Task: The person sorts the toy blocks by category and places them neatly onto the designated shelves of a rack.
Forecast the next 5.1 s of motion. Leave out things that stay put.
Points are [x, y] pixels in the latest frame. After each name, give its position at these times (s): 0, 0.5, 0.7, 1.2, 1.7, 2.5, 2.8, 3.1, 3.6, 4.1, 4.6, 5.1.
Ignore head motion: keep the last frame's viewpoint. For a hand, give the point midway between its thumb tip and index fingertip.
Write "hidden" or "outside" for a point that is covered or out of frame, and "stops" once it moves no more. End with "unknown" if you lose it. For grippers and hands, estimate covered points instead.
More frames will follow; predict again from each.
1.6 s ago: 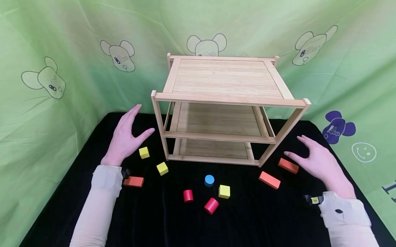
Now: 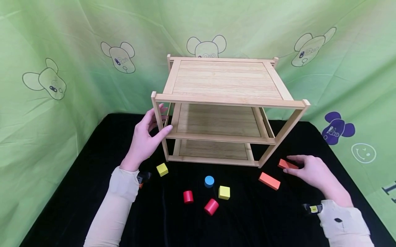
orange rectangular block: [288, 166] [288, 166] [288, 166] [288, 167] [290, 166] [290, 164] [291, 161] [291, 161] [291, 159] [291, 158] [290, 157] [285, 157]
left hand: [178, 116] [173, 112] stops

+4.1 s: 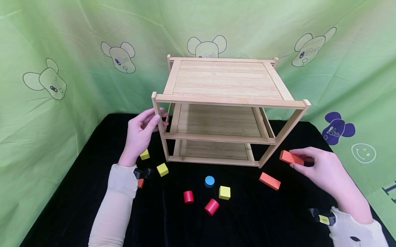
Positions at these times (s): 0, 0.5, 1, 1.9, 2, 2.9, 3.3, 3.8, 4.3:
orange rectangular block: [291, 158] [290, 157] [286, 157] [266, 156] [263, 155] [248, 150] [240, 148] [230, 143] [225, 140]
right hand: [303, 159] [300, 158] [297, 159] [276, 158] [274, 157] [259, 153] [251, 150] [241, 146] [235, 144]

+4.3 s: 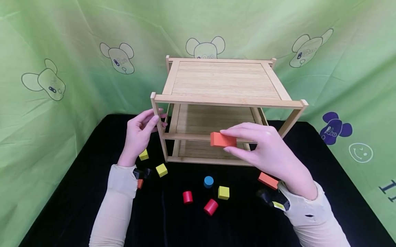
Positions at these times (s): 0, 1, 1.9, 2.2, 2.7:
orange rectangular block: [223, 140] [212, 129] [204, 101] [205, 88] [201, 80]
right hand: [234, 144] [223, 133] [217, 103] [217, 90] [212, 82]

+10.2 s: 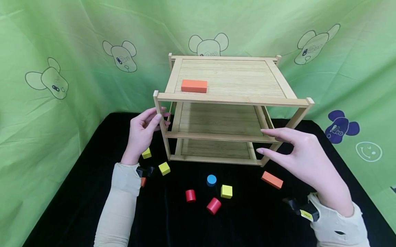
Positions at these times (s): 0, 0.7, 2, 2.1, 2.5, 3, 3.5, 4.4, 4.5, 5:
orange rectangular block: [272, 180] [272, 180] [272, 180] [272, 180] [271, 179] [271, 179] [271, 179] [267, 175] [266, 175] [261, 168]
right hand: [271, 142] [274, 154] [280, 174] [280, 176] [281, 180] [282, 181] [282, 182] [277, 176] [276, 176] [270, 169]

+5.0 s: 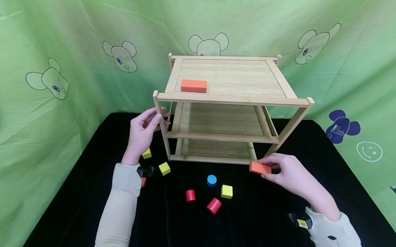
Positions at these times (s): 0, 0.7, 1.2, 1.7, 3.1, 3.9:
orange rectangular block: [260, 168] [254, 157] [253, 147] [251, 138] [250, 103] [240, 86]
right hand: [271, 169] [264, 157] [264, 149] [263, 141] [265, 105] [254, 87]

